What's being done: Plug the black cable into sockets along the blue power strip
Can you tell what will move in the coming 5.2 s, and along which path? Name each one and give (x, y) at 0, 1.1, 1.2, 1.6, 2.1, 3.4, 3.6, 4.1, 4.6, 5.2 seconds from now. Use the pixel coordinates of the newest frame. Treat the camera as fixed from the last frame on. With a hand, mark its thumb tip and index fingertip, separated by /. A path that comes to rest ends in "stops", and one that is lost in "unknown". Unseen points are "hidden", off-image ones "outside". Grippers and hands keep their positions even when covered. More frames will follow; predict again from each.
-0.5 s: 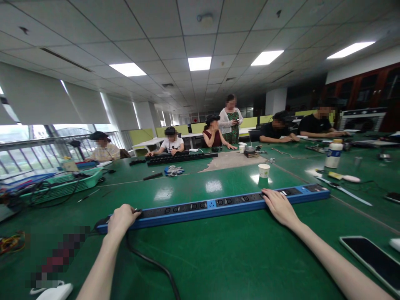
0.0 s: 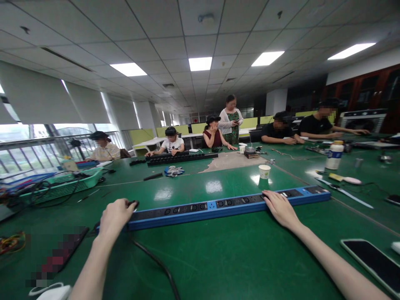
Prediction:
black power cable with plug: hidden (181, 209) (168, 212) (174, 225) (173, 227) (182, 226) (181, 227) (181, 225) (194, 226) (195, 228)

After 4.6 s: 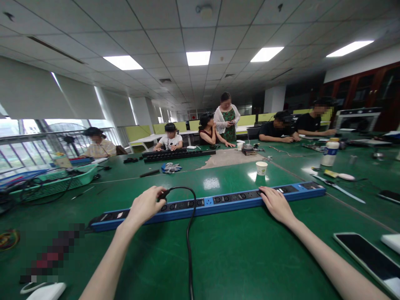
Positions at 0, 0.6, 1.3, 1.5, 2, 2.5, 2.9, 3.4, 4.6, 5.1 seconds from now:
black power cable with plug: (191, 222) (192, 224) (197, 231) (197, 232) (198, 232) (197, 231) (199, 229) (202, 230) (200, 230) (204, 231)
left hand: (163, 199)/(165, 192) (167, 196)/(169, 200) (175, 201)/(176, 203) (179, 202)/(179, 207) (178, 204)/(178, 208) (179, 205)/(179, 208) (178, 204)/(179, 208) (181, 205)/(181, 206) (183, 207)/(181, 205) (192, 195)/(191, 188)

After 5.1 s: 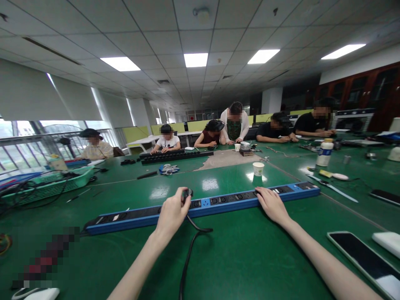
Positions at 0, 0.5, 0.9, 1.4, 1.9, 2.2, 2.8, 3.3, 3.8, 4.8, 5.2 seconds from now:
black power cable with plug: (199, 232) (218, 236) (222, 237) (222, 238) (238, 244) (239, 241) (241, 241) (243, 241) (242, 238) (212, 225) (233, 211)
left hand: (188, 196)/(187, 190) (206, 200)/(205, 201) (207, 200)/(208, 203) (207, 201)/(206, 202) (232, 195)/(231, 193) (233, 195)/(232, 196) (234, 196)/(236, 196) (237, 196)/(238, 198) (238, 201)/(234, 192) (228, 186)/(238, 183) (234, 195)/(223, 186)
right hand: (259, 197)/(255, 190) (260, 196)/(256, 190) (260, 197)/(256, 190) (261, 197)/(256, 190) (261, 196)/(256, 190) (261, 196)/(256, 190) (261, 196)/(256, 190) (261, 196)/(256, 190) (261, 196)/(256, 190) (245, 192)/(239, 188) (253, 169)/(252, 166)

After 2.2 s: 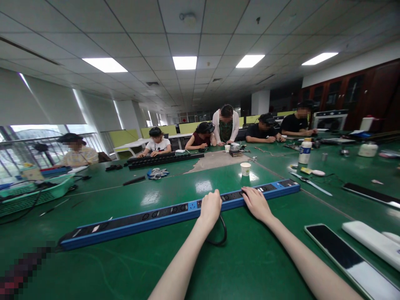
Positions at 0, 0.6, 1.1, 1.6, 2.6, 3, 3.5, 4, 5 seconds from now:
black power cable with plug: (223, 242) (225, 241) (226, 241) (226, 239) (192, 228) (215, 212) (197, 216) (212, 217) (231, 215)
left hand: (218, 197)/(217, 197) (219, 197)/(221, 197) (222, 197)/(223, 199) (222, 202)/(219, 193) (210, 188)/(219, 184) (216, 196)/(207, 188) (204, 187)/(206, 192) (198, 199)/(199, 199) (199, 201)/(201, 202)
right hand: (245, 195)/(241, 189) (245, 195)/(242, 189) (245, 195)/(241, 190) (245, 195)/(241, 189) (224, 193)/(220, 189) (233, 170)/(233, 167) (234, 180)/(237, 181) (232, 188)/(235, 188) (255, 171)/(257, 170)

